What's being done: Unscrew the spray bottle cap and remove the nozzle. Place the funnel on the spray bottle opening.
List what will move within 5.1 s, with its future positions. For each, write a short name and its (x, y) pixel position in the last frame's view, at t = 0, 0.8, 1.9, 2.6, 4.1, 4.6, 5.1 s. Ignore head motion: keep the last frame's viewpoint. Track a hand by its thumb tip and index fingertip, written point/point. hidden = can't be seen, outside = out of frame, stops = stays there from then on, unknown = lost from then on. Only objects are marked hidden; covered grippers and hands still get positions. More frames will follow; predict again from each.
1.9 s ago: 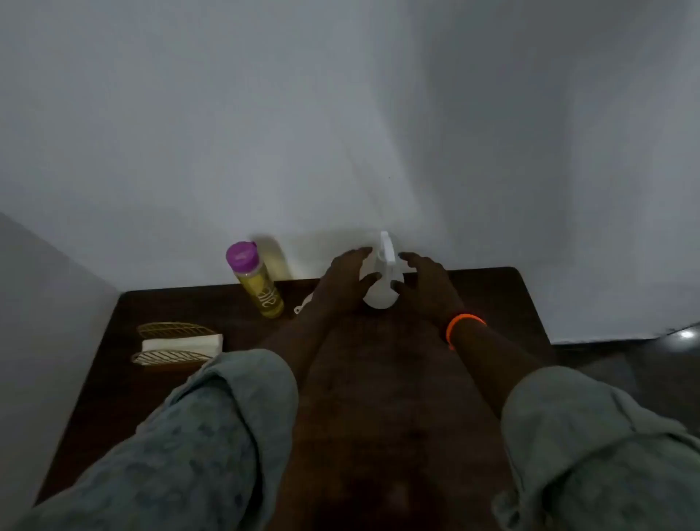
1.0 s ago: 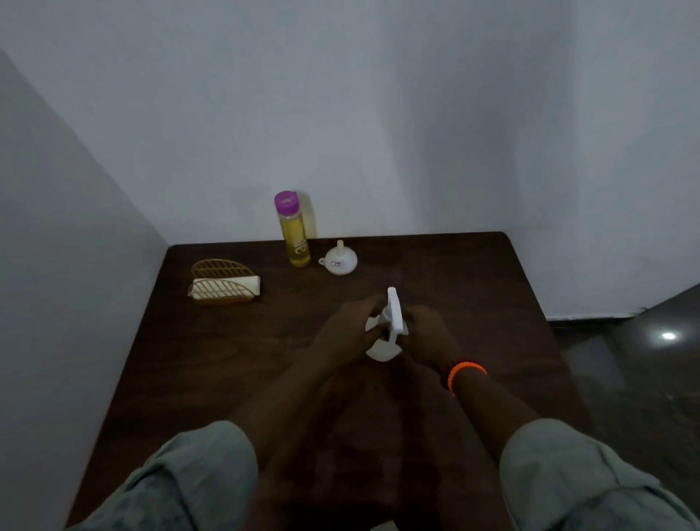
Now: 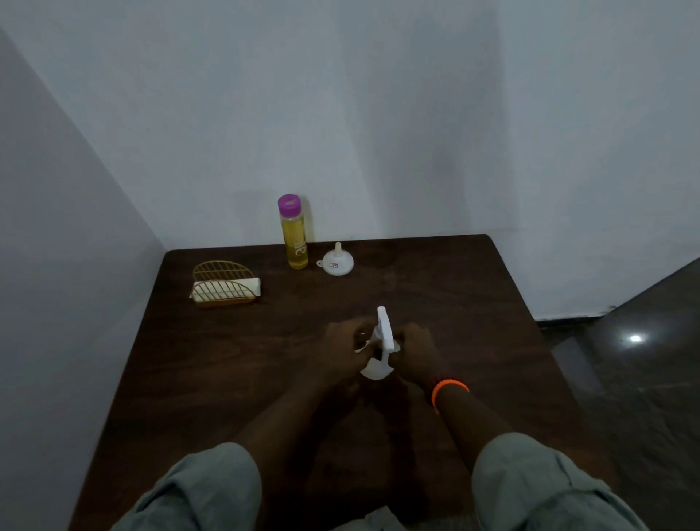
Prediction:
translucent white spray bottle body: (378, 366) (377, 364) (378, 361) (376, 360) (377, 349) stops
white spray nozzle with tube: (384, 331) (387, 332) (391, 324) (391, 320) hidden (272, 405) (278, 411)
left hand: (379, 339)/(377, 330) (383, 340)/(382, 330) (389, 326)/(385, 311) (386, 311)/(411, 278) unknown
right hand: (389, 355)/(390, 352) (386, 357)/(390, 345) (376, 349)/(390, 345) stops

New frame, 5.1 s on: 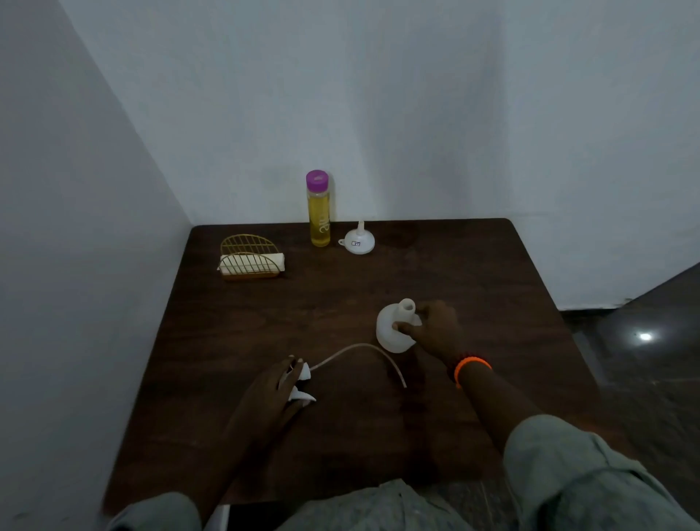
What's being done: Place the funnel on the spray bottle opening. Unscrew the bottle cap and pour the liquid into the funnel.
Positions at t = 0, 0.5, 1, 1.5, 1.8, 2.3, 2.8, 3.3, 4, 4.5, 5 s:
white plastic funnel: (359, 240) (359, 240) (359, 240) (362, 236) (366, 240) (389, 235) (406, 271) (407, 291) stops
left hand: (305, 391)/(301, 363) (324, 359)/(313, 330) (345, 259)/(342, 257) (352, 240)/(348, 241) (356, 244)/(353, 245) (360, 225)/(367, 241) (387, 267)/(387, 275) (391, 293)/(390, 297) (365, 267)/(363, 272) (326, 196)/(292, 177) (334, 194)/(320, 173)
right hand: (394, 326)/(407, 322) (419, 342)/(415, 304) (409, 254)/(404, 262) (372, 233)/(370, 244) (377, 233)/(376, 239) (407, 222)/(406, 228) (429, 264)/(430, 261) (429, 288)/(429, 282) (443, 253)/(442, 253) (354, 230)/(354, 215) (322, 208)/(318, 194)

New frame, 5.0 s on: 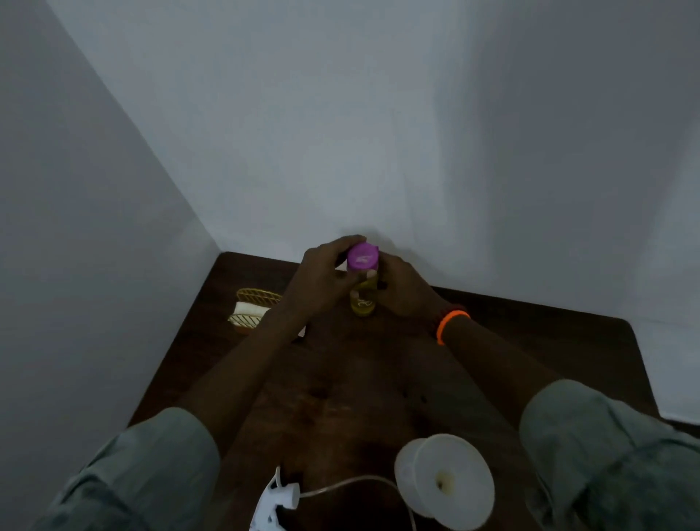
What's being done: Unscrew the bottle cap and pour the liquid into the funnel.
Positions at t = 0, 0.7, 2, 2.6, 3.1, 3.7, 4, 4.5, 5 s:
tall clear bottle with lettering: (363, 292) (388, 334) (394, 352) (379, 362) (392, 349) (429, 350) (441, 355) (474, 363) (525, 428)
purple bottle cap: (363, 257) (390, 282) (394, 348) (379, 364) (383, 344) (329, 406) (336, 410) (321, 451) (321, 451)
left hand: (372, 275)/(361, 238) (422, 307)/(395, 257) (392, 368)/(376, 290) (424, 391)/(399, 284) (414, 342)/(383, 261) (342, 419)/(333, 378) (344, 421)/(335, 381) (367, 405)/(361, 399) (414, 474)/(419, 474)
right hand: (353, 288)/(354, 262) (367, 331)/(380, 291) (364, 378)/(379, 324) (361, 383)/(371, 330) (367, 382)/(381, 328) (411, 381)/(423, 338) (426, 383)/(438, 341) (462, 395)/(477, 352) (510, 476)/(525, 425)

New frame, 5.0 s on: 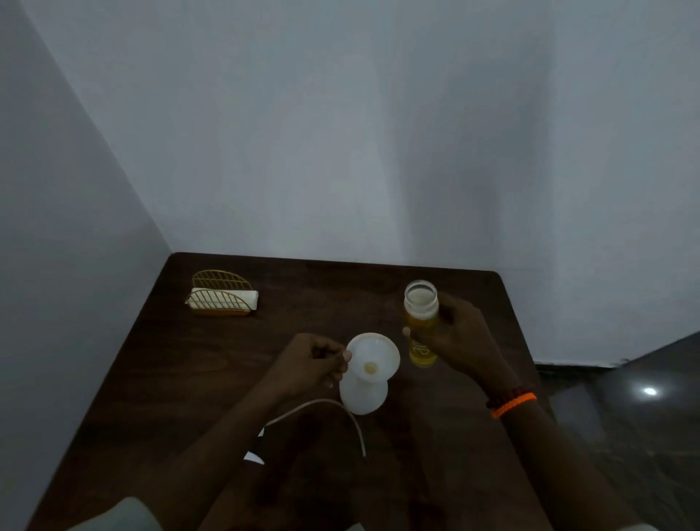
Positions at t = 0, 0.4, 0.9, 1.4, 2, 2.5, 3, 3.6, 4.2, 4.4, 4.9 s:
tall clear bottle with lettering: (422, 324) (431, 347) (424, 355) (420, 355) stops
right hand: (406, 333)/(413, 304) (413, 359)/(417, 316) (410, 373)/(407, 320) (412, 370)/(403, 317) (411, 369)/(402, 316) (413, 367)/(401, 313) (413, 367)/(400, 313) stops

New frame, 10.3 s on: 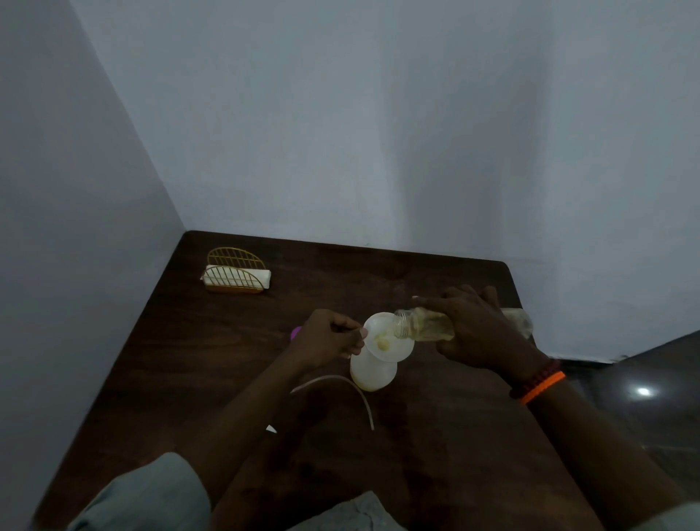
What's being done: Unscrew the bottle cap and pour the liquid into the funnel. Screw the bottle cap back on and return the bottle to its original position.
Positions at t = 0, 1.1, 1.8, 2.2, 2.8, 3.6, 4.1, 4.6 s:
tall clear bottle with lettering: (440, 325) (441, 323) (441, 323) (438, 324) (445, 321) (460, 319) (473, 330) (464, 331)
purple bottle cap: (294, 333) (294, 333) (294, 333) (294, 333) (294, 333) (400, 266) (498, 284) (486, 284)
left hand: (365, 330)/(365, 334) (366, 333)/(365, 336) (364, 329)/(363, 336) (339, 317)/(345, 329) (308, 353)/(292, 333) (396, 284)/(389, 252) (483, 304)/(489, 263) (467, 301)/(487, 266)
right hand: (432, 338)/(416, 291) (435, 336)/(416, 288) (435, 335)/(417, 288) (426, 341)/(409, 295) (431, 336)/(432, 295) (446, 328)/(453, 295) (457, 325)/(467, 301) (448, 328)/(455, 301)

